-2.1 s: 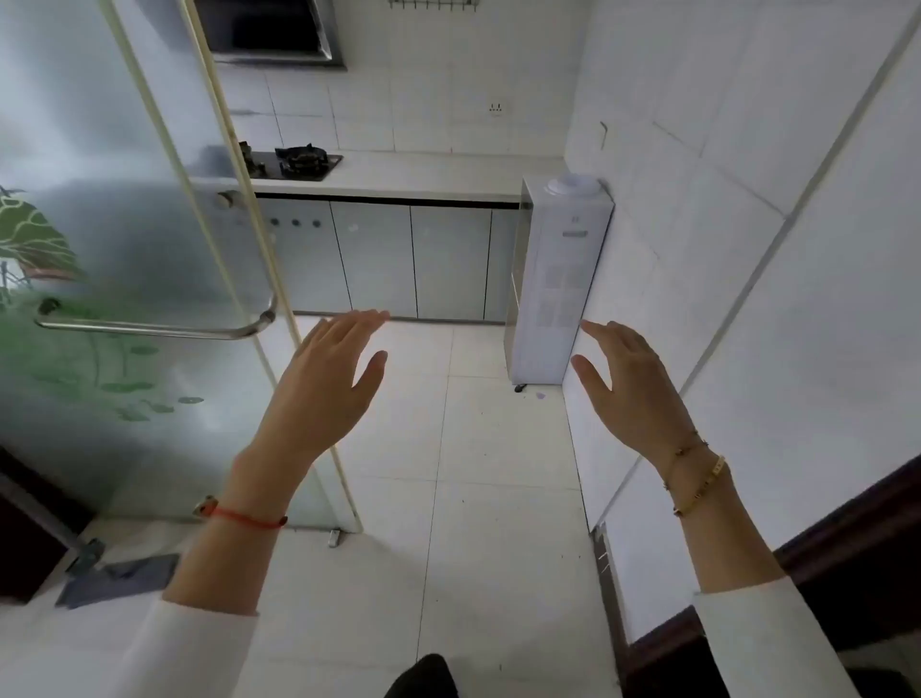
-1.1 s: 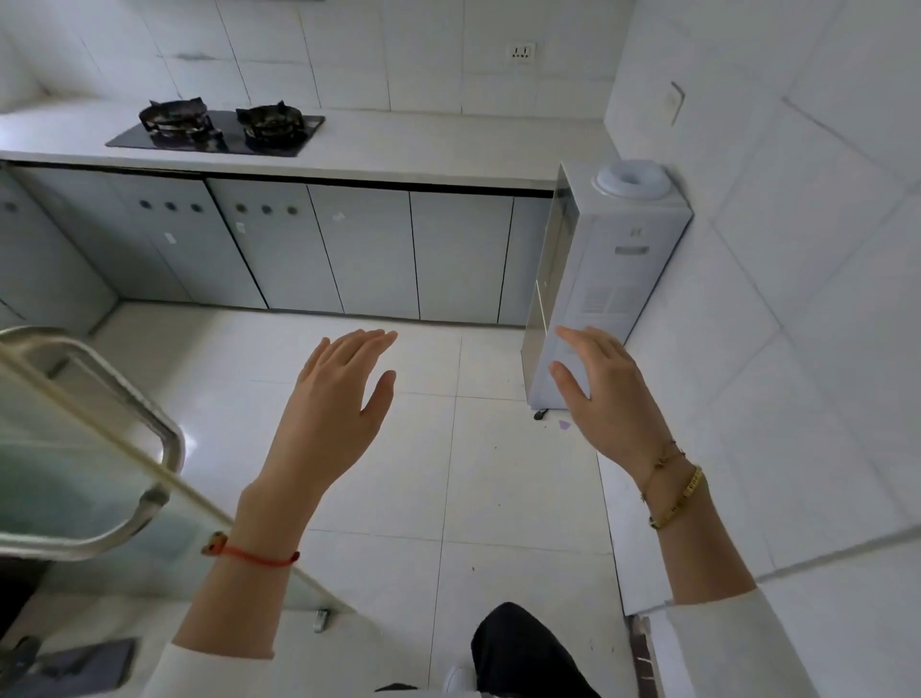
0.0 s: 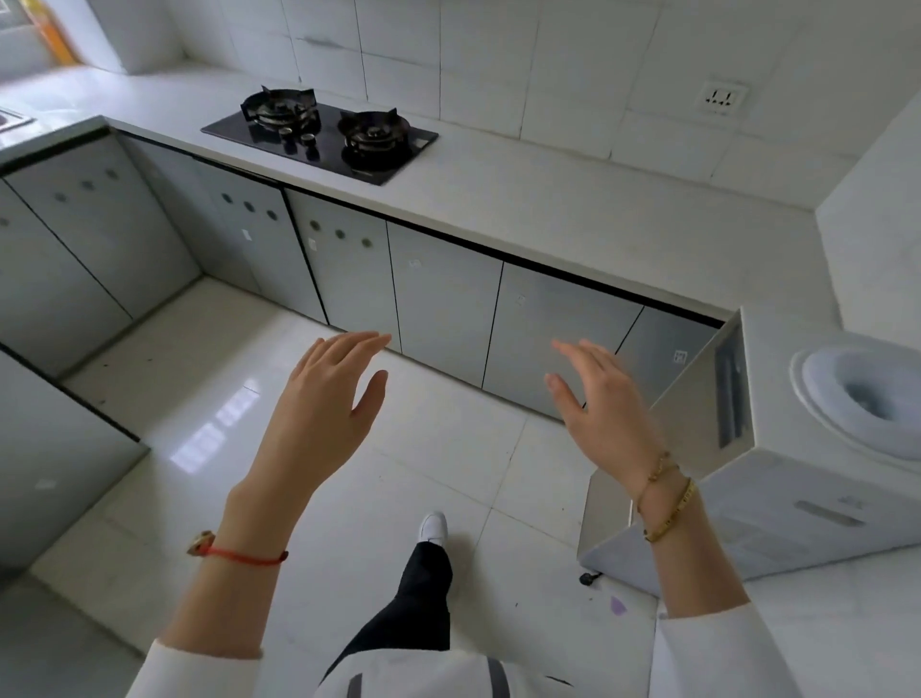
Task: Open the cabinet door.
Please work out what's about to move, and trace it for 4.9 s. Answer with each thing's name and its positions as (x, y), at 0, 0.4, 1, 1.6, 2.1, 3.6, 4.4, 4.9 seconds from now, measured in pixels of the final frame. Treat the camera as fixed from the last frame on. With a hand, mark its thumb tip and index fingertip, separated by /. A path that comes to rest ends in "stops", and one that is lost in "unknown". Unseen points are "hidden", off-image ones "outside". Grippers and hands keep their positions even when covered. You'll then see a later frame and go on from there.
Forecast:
grey cabinet door with black trim (left-hinged): (443, 307) (443, 307) (443, 307) (443, 307) (443, 307) (440, 295) (435, 304) (419, 320)
left hand: (378, 376)/(383, 340) (403, 243)/(405, 223) (419, 175)/(422, 161) (437, 169)/(437, 159) (441, 247)/(443, 236) (486, 259)/(489, 253) (473, 270)/(476, 270) (451, 311)/(435, 290)
right hand: (552, 374)/(557, 345) (527, 254)/(533, 237) (512, 190)/(517, 180) (515, 180)/(516, 172) (505, 247)/(507, 238) (503, 275)/(508, 261) (487, 280)/(486, 265) (454, 300)/(446, 286)

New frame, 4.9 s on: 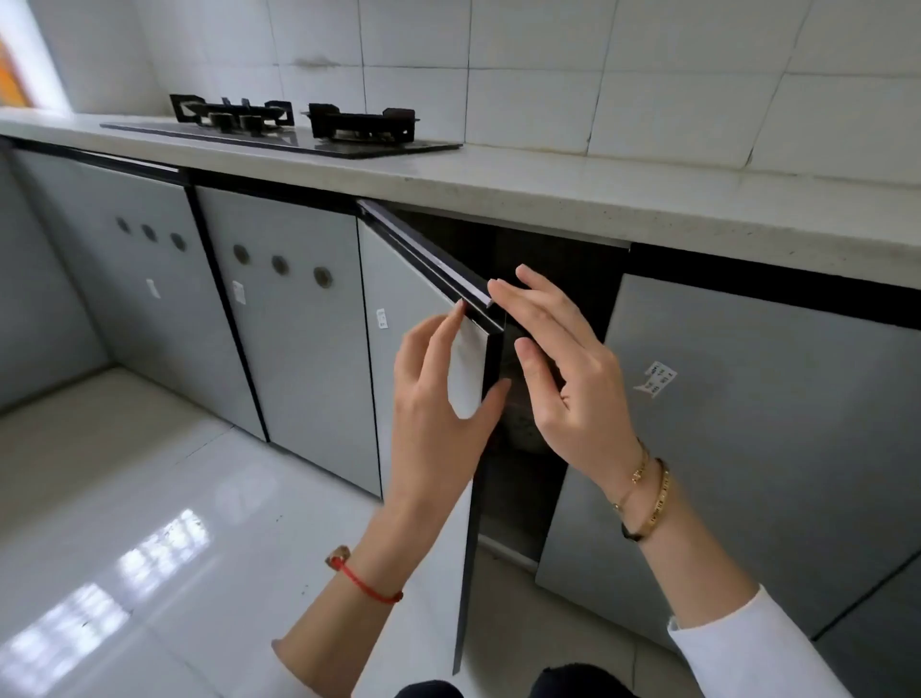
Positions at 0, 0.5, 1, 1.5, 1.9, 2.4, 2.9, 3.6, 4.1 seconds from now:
grey cabinet door with black trim (left-hinged): (412, 425) (359, 446) (309, 437) (284, 408) (283, 409) (271, 405) stops
grey cabinet door with black trim (right-hinged): (734, 461) (734, 461) (734, 461) (734, 461) (734, 461) (734, 461) (734, 461) (734, 461) (752, 437)
left hand: (508, 380)/(461, 308) (347, 402)/(312, 344) (190, 413)/(125, 345) (80, 382)/(11, 305) (73, 379)/(3, 300) (92, 391)/outside (322, 340)/(299, 278) (579, 341)/(578, 289) (608, 318)/(610, 291)
right hand: (523, 333)/(501, 285) (366, 348)/(334, 293) (183, 348)/(140, 277) (59, 321)/(15, 248) (54, 313)/(4, 243) (127, 323)/(111, 251) (367, 306)/(371, 249) (620, 301)/(640, 254) (634, 297)/(651, 249)

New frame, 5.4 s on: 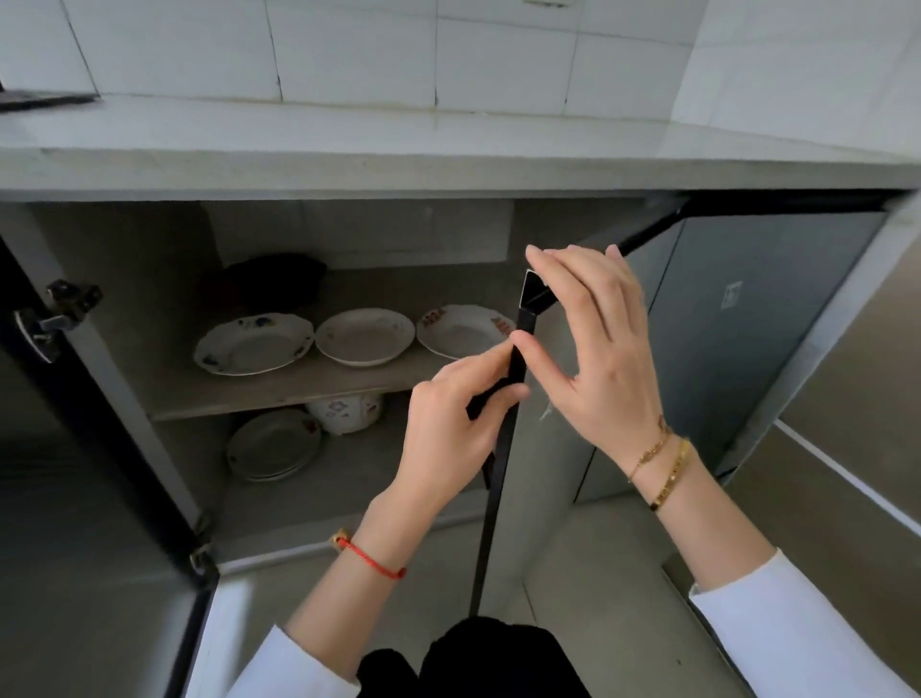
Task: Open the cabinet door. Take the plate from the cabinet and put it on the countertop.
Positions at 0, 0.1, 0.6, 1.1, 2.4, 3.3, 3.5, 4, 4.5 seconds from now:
grey cabinet door with black trim (right-hinged): (568, 432) (576, 441) (684, 445) (717, 452) (716, 444) (596, 477) stops
left hand: (520, 386)/(515, 328) (551, 401)/(542, 341) (753, 492)/(760, 402) outside outside (637, 363)/(630, 292) (502, 349)/(490, 286) (257, 374)/(233, 332) (210, 369)/(191, 344)
right hand: (520, 318)/(542, 248) (552, 331)/(578, 261) (801, 402)/(852, 322) outside outside (706, 333)/(718, 279) (593, 326)/(601, 275) (385, 341)/(383, 309) (304, 333)/(307, 319)

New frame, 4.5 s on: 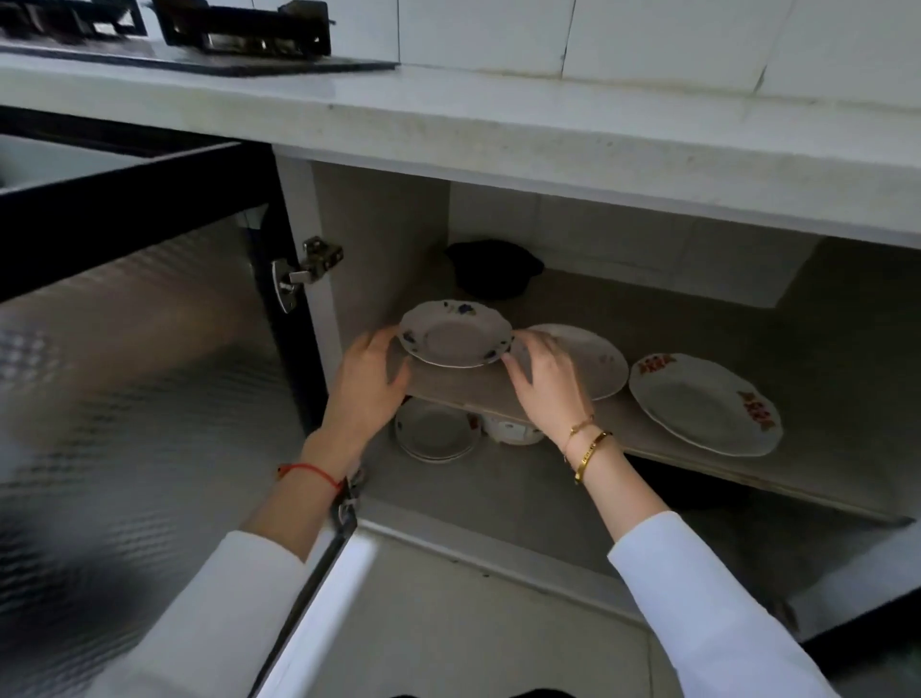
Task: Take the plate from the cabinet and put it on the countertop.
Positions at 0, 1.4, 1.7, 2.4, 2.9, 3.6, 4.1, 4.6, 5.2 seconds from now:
scalloped white plate with blue flowers: (455, 332) (450, 333) (452, 340) (452, 417) (448, 496) (425, 427) outside outside outside
left hand: (404, 363)/(397, 330) (417, 355)/(412, 339) (417, 363)/(413, 338) (402, 468)/(380, 420) (388, 587)/(353, 489) (362, 534)/(299, 421) unknown
right hand: (506, 355)/(514, 337) (485, 350)/(489, 362) (491, 366)/(493, 364) (505, 465)/(528, 420) (529, 569)/(551, 502) (525, 496)/(548, 422) outside unknown

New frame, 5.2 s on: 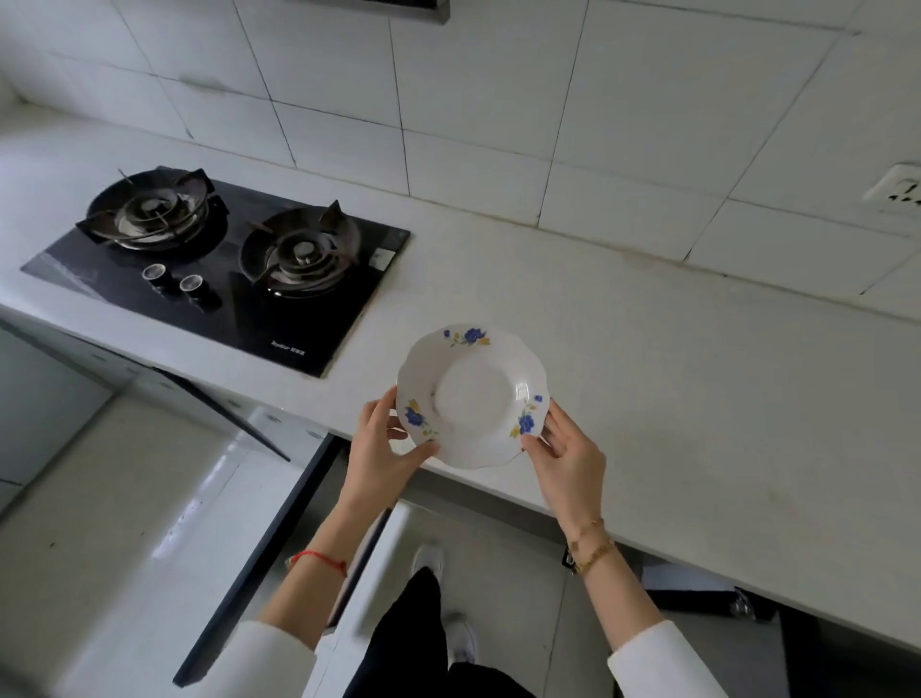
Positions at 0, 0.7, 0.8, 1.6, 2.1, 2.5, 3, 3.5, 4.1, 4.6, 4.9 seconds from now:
scalloped white plate with blue flowers: (472, 394) (449, 340) stops
left hand: (435, 443)/(404, 381) (414, 364)/(401, 322) (413, 361)/(402, 321) (411, 353)/(392, 313) (406, 329)/(408, 291) (418, 402)/(425, 363) (407, 560)/(416, 512) (416, 582)/(425, 543) (454, 525)/(459, 503) (459, 500)/(464, 482) (470, 487)/(471, 468)
right hand: (524, 440)/(541, 396) (476, 368)/(495, 339) (473, 367)/(494, 341) (474, 362)/(510, 351) (496, 353)/(531, 327) (539, 434)/(574, 398) (571, 614)/(607, 564) (541, 615)/(570, 575) (528, 547)/(545, 527) (527, 520)/(543, 504) (530, 501)/(543, 489)

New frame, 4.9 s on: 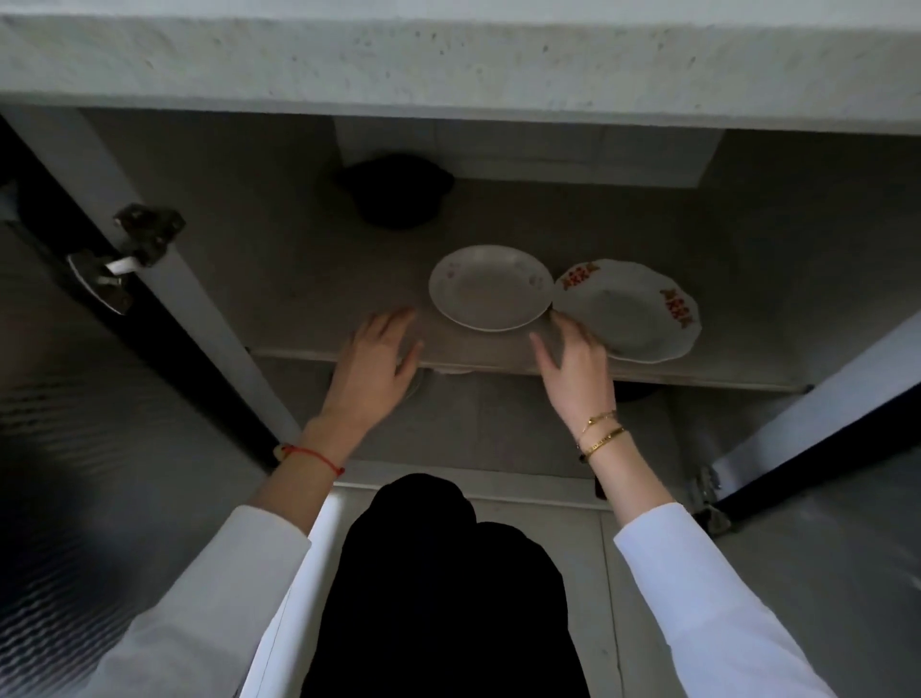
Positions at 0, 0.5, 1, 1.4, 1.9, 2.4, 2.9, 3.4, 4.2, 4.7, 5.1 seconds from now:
round white plate with pink flowers: (491, 286) (491, 286) (487, 282) (485, 297) (481, 349) (452, 403) (451, 369) (390, 261) hidden hidden outside
left hand: (416, 344)/(411, 313) (431, 296)/(416, 278) (437, 302)/(436, 291) (433, 328)/(436, 316) (416, 380)/(414, 336) (385, 432)/(375, 377) (387, 425)/(376, 368) (292, 450)/(280, 339) unknown
right hand: (535, 334)/(552, 315) (528, 304)/(541, 324) (527, 302)/(541, 296) (527, 320)/(538, 305) (532, 381)/(552, 335) (517, 438)/(547, 378) (523, 433)/(559, 375) (541, 436)/(571, 333) unknown

